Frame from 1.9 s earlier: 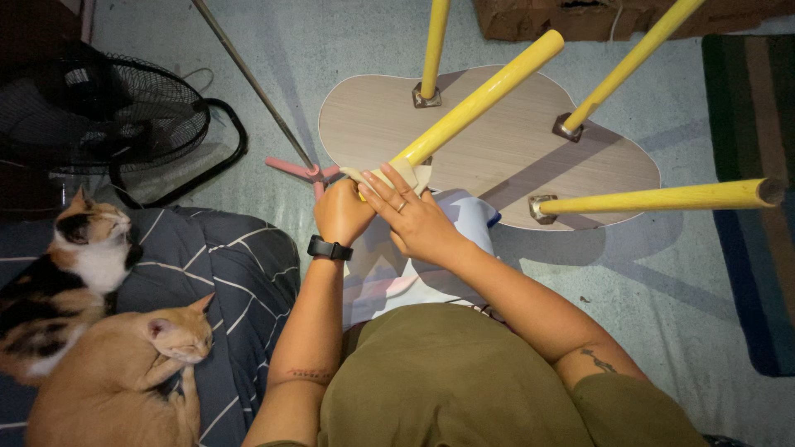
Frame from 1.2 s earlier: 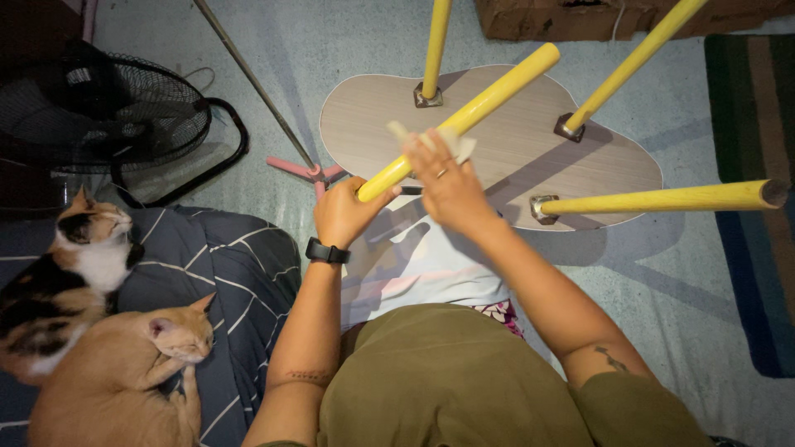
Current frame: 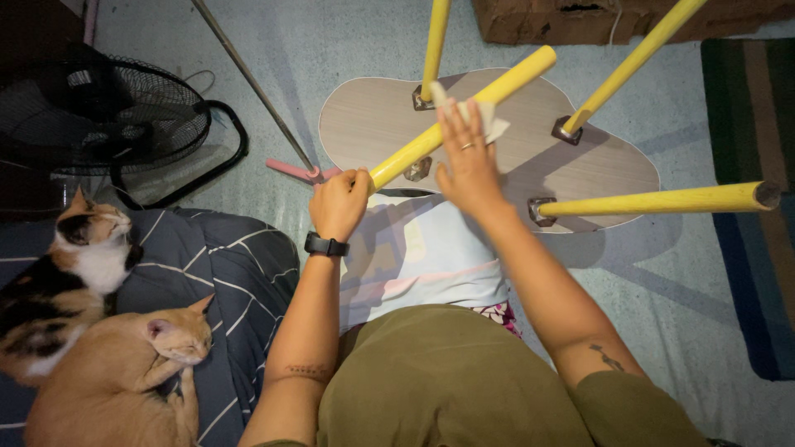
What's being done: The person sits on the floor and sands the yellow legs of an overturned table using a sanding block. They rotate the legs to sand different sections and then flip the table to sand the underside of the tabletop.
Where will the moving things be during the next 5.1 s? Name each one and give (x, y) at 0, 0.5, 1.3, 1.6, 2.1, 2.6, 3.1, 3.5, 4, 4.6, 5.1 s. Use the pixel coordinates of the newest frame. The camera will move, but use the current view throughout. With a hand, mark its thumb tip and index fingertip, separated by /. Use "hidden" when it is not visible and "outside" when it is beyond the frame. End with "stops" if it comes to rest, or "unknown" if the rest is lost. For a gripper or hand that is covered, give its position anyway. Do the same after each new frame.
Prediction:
detached yellow table leg: (452, 124) (472, 122) (516, 137) (509, 132) (500, 143) (506, 135) (509, 131) (508, 141) (485, 141) (475, 141) (482, 135)
cream sandpaper sheet: (468, 119) (416, 164) (595, 101) (618, 100) (607, 108) (505, 137) (438, 161) (441, 161) (526, 126) (603, 95) (513, 127)
left hand: (362, 169)/(364, 187) (379, 166)/(378, 183) (424, 171)/(412, 176) (354, 119)/(369, 128) (382, 151)/(416, 154) (399, 152)/(427, 150) (392, 153)/(408, 153) (390, 151)/(400, 149) (378, 158)/(400, 152) (371, 159)/(392, 153) (380, 155)/(399, 150)
right hand: (444, 166)/(442, 109) (403, 213)/(387, 164) (565, 134)/(569, 91) (591, 132)/(602, 96) (577, 141)/(586, 110) (485, 178)/(482, 129) (424, 199)/(405, 166) (440, 202)/(412, 164) (503, 172)/(505, 120) (559, 142)/(587, 82) (492, 167)/(491, 116)

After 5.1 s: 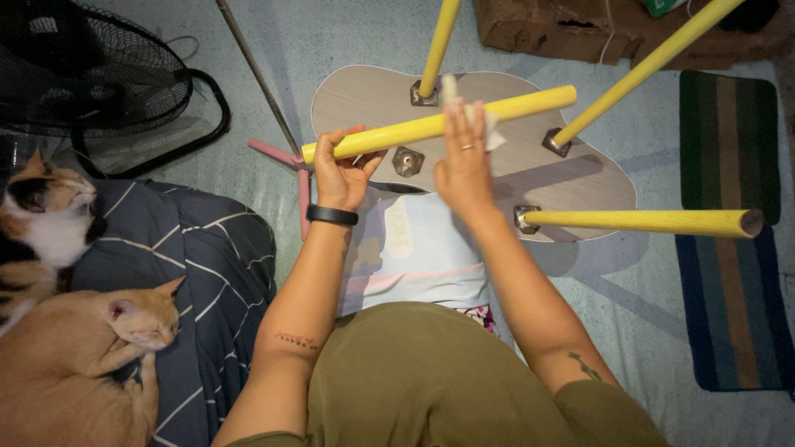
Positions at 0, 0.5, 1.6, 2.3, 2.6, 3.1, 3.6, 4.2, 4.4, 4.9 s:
detached yellow table leg: (440, 124) (451, 120) (427, 126) (431, 124) (439, 122) (449, 115) (445, 123) (423, 127) (419, 129) (435, 129)
cream sandpaper sheet: (470, 119) (386, 137) (500, 109) (519, 103) (444, 124) (389, 138) (393, 142) (492, 110) (528, 101) (561, 109)
left hand: (336, 133)/(356, 130) (338, 130)/(352, 129) (323, 135)/(344, 132) (324, 137)/(346, 133) (333, 136)/(356, 132) (337, 131)/(347, 131) (335, 136)/(354, 131) (318, 140)/(340, 137) (312, 140)/(335, 137) (314, 129)/(341, 134)
right hand: (448, 157)/(449, 105) (377, 177)/(354, 134) (482, 151)/(482, 94) (490, 140)/(504, 84) (426, 167)/(422, 114) (384, 181)/(358, 136) (391, 184)/(364, 138) (479, 152)/(475, 96) (511, 141)/(513, 85) (537, 131)/(538, 92)

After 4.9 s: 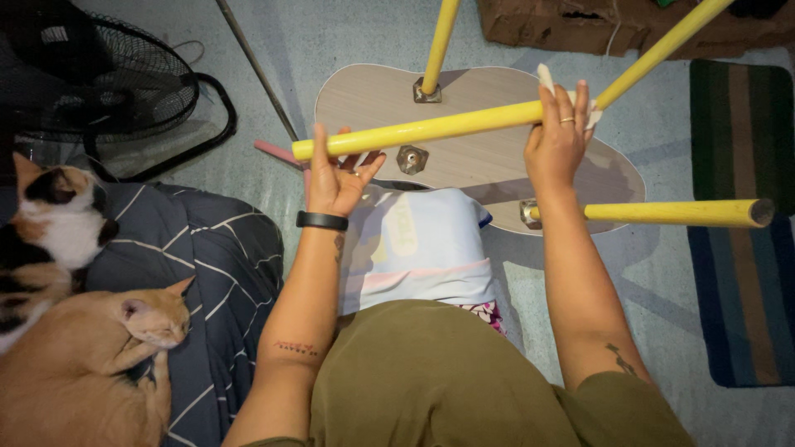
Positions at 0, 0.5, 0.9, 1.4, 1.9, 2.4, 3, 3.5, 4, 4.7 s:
detached yellow table leg: (439, 128) (441, 126) (450, 128) (446, 130) (430, 130) (424, 132) (429, 132) (442, 127) (444, 134) (418, 142)
cream sandpaper sheet: (566, 104) (471, 120) (388, 148) (393, 148) (480, 115) (552, 98) (469, 121) (385, 142) (389, 149) (523, 116)
left hand: (318, 132)/(346, 135) (341, 143)/(354, 139) (344, 138)/(352, 139) (341, 142)/(350, 142) (328, 144)/(341, 143) (318, 143)/(333, 141) (330, 145)/(344, 142) (336, 137)/(347, 133) (337, 136)/(344, 139) (316, 138)/(324, 147)
right hand: (543, 128)/(543, 88) (451, 155)/(449, 104) (381, 185)/(358, 143) (389, 188)/(363, 144) (458, 156)/(455, 102) (517, 133)/(532, 77) (441, 159)/(444, 106) (382, 182)/(354, 140) (387, 187)/(359, 147) (508, 141)/(503, 101)

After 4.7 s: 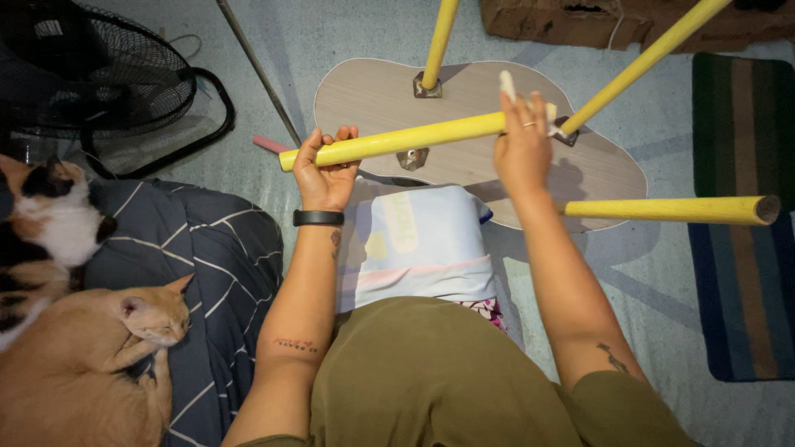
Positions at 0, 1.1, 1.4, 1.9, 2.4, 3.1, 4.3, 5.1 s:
detached yellow table leg: (419, 137) (430, 127) (435, 126) (455, 122) (457, 125) (439, 128) (430, 117) (447, 116)
cream sandpaper sheet: (525, 110) (555, 95) (496, 106) (395, 139) (385, 151) (454, 125) (498, 91) (374, 140)
left hand: (315, 133)/(324, 142) (332, 128)/(349, 134) (337, 132)/(355, 138) (351, 133)/(362, 135) (345, 138)/(357, 141) (329, 136)/(360, 146) (318, 130)/(350, 138) (332, 132)/(350, 129)
right hand: (510, 136)/(506, 95) (528, 127)/(540, 75) (476, 146)/(481, 93) (380, 177)/(371, 135) (376, 185)/(357, 147) (438, 163)/(433, 117) (468, 140)/(479, 84) (373, 182)/(347, 143)

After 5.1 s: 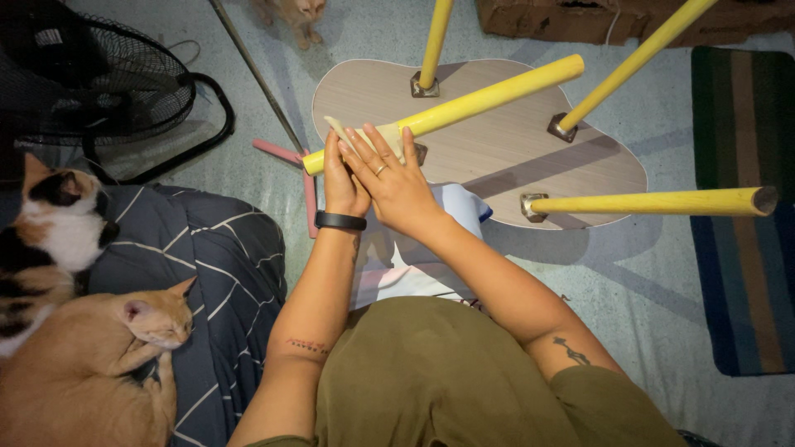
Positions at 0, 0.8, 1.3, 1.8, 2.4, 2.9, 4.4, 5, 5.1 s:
detached yellow table leg: (443, 114) (439, 119) (420, 118) (419, 119) (436, 120) (445, 118) (416, 126) (430, 130) (433, 128)
cream sandpaper sheet: (370, 140) (401, 134) (502, 87) (544, 78) (419, 123) (375, 138) (538, 88) (434, 122) (416, 125)
left hand: (329, 133)/(347, 130) (320, 131)/(359, 136) (296, 132)/(342, 140) (297, 131)/(341, 141) (324, 128)/(362, 137) (334, 129)/(354, 123) (295, 136)/(333, 144) (322, 133)/(354, 144) (327, 133)/(362, 142)
right hand: (370, 182)/(343, 143) (400, 179)/(376, 134) (475, 138)/(483, 80) (501, 124)/(526, 62) (409, 169)/(399, 119) (374, 183)/(350, 142) (499, 130)/(526, 72) (410, 168)/(415, 113) (399, 173)/(396, 119)

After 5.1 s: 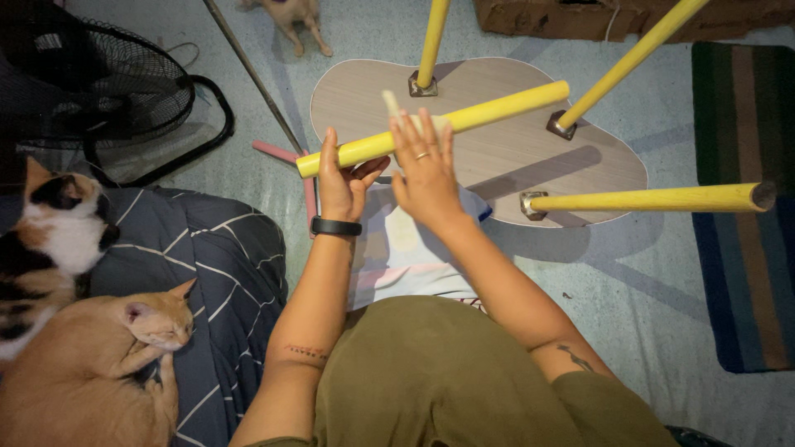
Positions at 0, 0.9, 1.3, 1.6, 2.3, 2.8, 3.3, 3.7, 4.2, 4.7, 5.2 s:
detached yellow table leg: (432, 128) (444, 127) (431, 132) (412, 133) (410, 129) (429, 127) (447, 132) (444, 134) (434, 138) (413, 140) (413, 138)
cream sandpaper sheet: (415, 125) (378, 146) (421, 128) (483, 110) (529, 96) (433, 124) (382, 146) (380, 148) (395, 144) (486, 120) (530, 106)
left hand: (326, 134)/(361, 142) (338, 141)/(344, 142) (313, 140)/(344, 143) (297, 141)/(327, 145) (293, 135)/(324, 139) (324, 134)/(350, 138) (338, 135)/(352, 137) (335, 135)/(349, 136) (329, 139)/(355, 143) (303, 143)/(334, 148) (301, 143)/(332, 148)
right hand: (398, 173)/(395, 119) (377, 187)/(354, 147) (413, 167)/(397, 125) (462, 151)/(461, 100) (494, 136)/(515, 78) (417, 171)/(415, 117) (382, 190)/(360, 147) (383, 190)/(357, 149) (392, 190)/(373, 145) (461, 163)/(468, 109) (493, 148)/(516, 90)

